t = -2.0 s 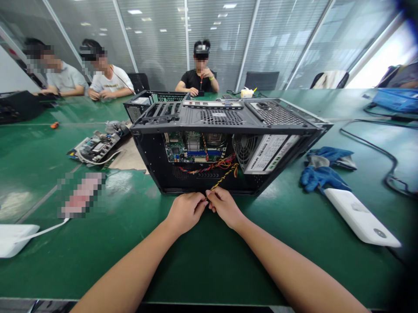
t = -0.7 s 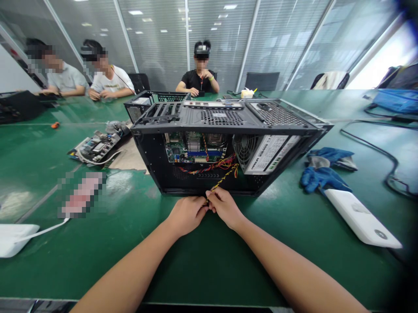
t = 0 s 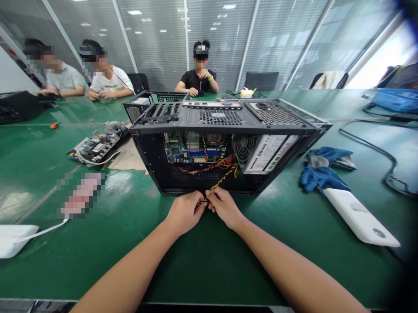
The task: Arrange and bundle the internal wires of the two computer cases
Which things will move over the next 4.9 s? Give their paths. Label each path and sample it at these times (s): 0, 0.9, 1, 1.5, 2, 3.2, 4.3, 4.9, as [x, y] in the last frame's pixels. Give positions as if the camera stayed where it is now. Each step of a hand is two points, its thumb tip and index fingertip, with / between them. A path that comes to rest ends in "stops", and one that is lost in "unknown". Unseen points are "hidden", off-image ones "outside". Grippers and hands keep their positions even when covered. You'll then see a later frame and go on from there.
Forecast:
left hand: [202, 204]/[202, 205] [203, 201]/[201, 204] [203, 201]/[201, 205] [202, 199]/[201, 203] [203, 199]/[202, 200] [204, 197]/[203, 199] [202, 195]/[204, 199] [206, 195]/[205, 196]

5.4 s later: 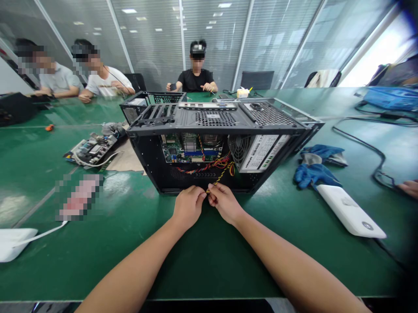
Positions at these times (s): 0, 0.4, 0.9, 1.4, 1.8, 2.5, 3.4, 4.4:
left hand: [202, 193]/[204, 197] [204, 195]/[204, 198] [204, 194]/[204, 200] [205, 196]/[203, 199] [205, 196]/[205, 203] [206, 197]/[206, 204] stops

